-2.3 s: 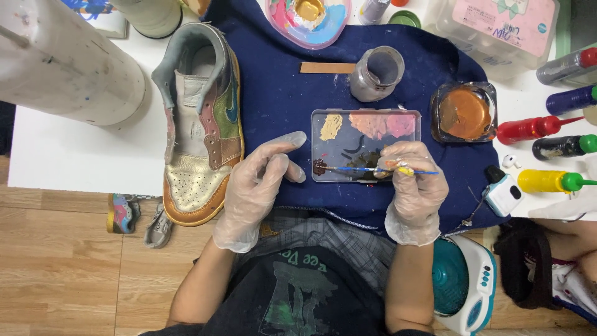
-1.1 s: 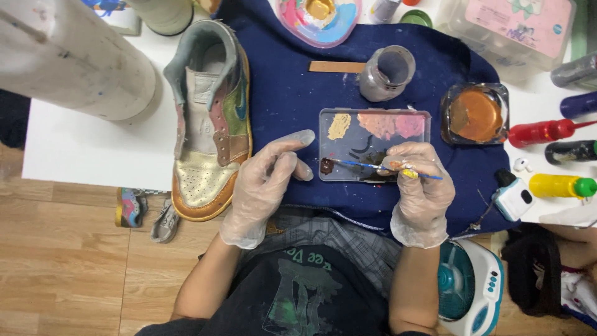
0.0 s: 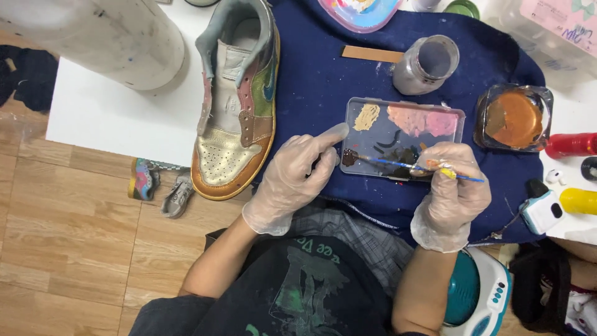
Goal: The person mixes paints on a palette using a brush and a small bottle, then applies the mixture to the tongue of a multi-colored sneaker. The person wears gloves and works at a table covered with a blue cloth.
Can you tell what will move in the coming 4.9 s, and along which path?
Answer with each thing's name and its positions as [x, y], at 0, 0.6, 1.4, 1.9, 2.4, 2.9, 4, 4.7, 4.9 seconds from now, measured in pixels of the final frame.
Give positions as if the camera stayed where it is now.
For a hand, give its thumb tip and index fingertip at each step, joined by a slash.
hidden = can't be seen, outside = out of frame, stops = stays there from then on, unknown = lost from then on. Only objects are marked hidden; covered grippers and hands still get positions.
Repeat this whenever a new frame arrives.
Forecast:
left hand: [330, 151]/[343, 133] [330, 151]/[343, 134] [330, 146]/[349, 133] [321, 140]/[335, 126] [328, 144]/[344, 131] stops
right hand: [441, 168]/[439, 164] [442, 168]/[438, 166] [438, 169]/[436, 173] [431, 165]/[429, 167] [432, 166]/[428, 165] [430, 167]/[427, 165] [433, 169]/[427, 168] stops

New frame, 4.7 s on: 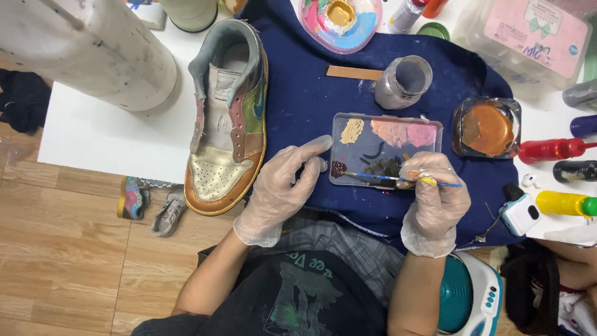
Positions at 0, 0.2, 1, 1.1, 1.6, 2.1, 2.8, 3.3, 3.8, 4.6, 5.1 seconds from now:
thin blue paintbrush: [401, 179] [399, 180] [411, 191] [408, 191] [388, 193] [383, 195] [386, 199] [386, 199] hidden hidden hidden
left hand: [317, 158]/[331, 146] [316, 158]/[330, 145] [308, 160]/[315, 146] [305, 161]/[317, 147] [306, 163]/[314, 147] [307, 162]/[317, 147] [302, 156]/[318, 143] [295, 151]/[303, 148] [287, 189]/[292, 176] [219, 225]/[225, 222] [238, 223]/[245, 219]
right hand: [419, 175]/[414, 178] [419, 178]/[413, 179] [442, 199]/[448, 191] [438, 198]/[442, 194] [412, 204]/[418, 196] [405, 214]/[410, 202] [508, 271]/[503, 258] [494, 251]/[515, 247] [377, 242]/[402, 240] [319, 222]/[325, 219] [332, 238]/[332, 240]

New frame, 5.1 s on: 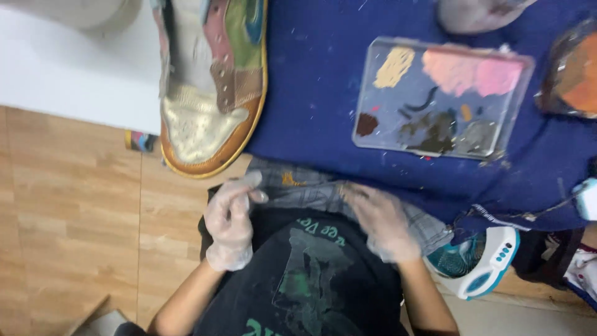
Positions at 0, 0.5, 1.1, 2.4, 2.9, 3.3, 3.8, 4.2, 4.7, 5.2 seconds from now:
thin blue paintbrush: hidden [537, 159] [519, 103] [501, 111] stops
left hand: [244, 190]/[253, 185] [297, 153]/[328, 142] [308, 109]/[327, 106] [334, 113]/[349, 102] [325, 122]/[346, 103] [336, 133]/[344, 99] [333, 135]/[342, 104] [338, 129]/[349, 102] [339, 140]/[351, 113] [332, 148]/[348, 115]
right hand: [352, 200]/[353, 202] [519, 172]/[545, 162] [510, 122]/[519, 140] unknown

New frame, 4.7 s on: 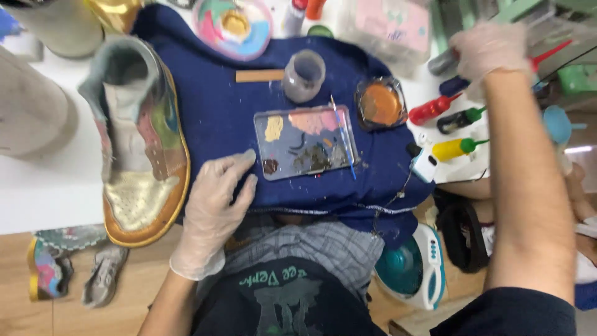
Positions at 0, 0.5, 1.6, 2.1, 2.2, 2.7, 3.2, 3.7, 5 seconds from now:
small silver paint bottle: [445, 63] [478, 53] [253, 281] [247, 283] [251, 264] [311, 232] [301, 185] [284, 154] [272, 151]
red nozzle cap: [461, 49] [482, 45] [269, 283] [375, 179] [410, 148] [380, 139] stops
left hand: [251, 176]/[251, 154] [246, 179]/[247, 153] [276, 293]/[268, 290] [279, 297]/[271, 287] [284, 277]/[273, 268] [331, 244]/[317, 208] [260, 181]/[239, 139] [235, 160]/[229, 129] [223, 166]/[221, 154]
right hand: [466, 60]/[459, 56] [470, 49]/[486, 56] [254, 297]/[286, 280] [363, 186]/[366, 158] [397, 158]/[410, 132] [310, 254]/[315, 206] [305, 187]/[310, 174] [290, 158]/[296, 144] [286, 151]/[287, 139]

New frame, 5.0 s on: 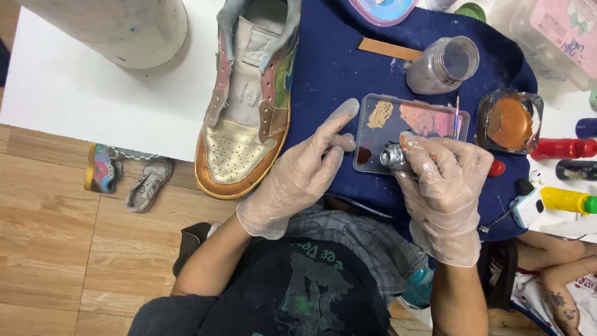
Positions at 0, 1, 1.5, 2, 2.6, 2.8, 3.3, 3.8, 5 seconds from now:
thin blue paintbrush: [456, 123] [456, 123] [456, 123] [456, 123] [456, 123] [456, 123] [456, 123] [456, 123] [499, 197]
small silver paint bottle: [403, 158] [403, 157] [402, 154] [402, 154] [401, 156] [401, 155] [413, 159] [356, 245] [344, 133]
left hand: [333, 152]/[343, 142] [341, 152]/[351, 114] [341, 153]/[352, 116] [341, 152]/[353, 113] [340, 152]/[353, 115] [341, 151]/[353, 117] [339, 149]/[348, 112] [320, 240]/[325, 202] [354, 151]/[346, 116]
right hand: [393, 150]/[404, 140] [391, 150]/[404, 139] [390, 151]/[405, 136] [390, 155]/[407, 133] [390, 155]/[406, 134] [389, 153]/[406, 132] [392, 162]/[420, 141] [346, 277]/[354, 231] [476, 162]/[479, 156]

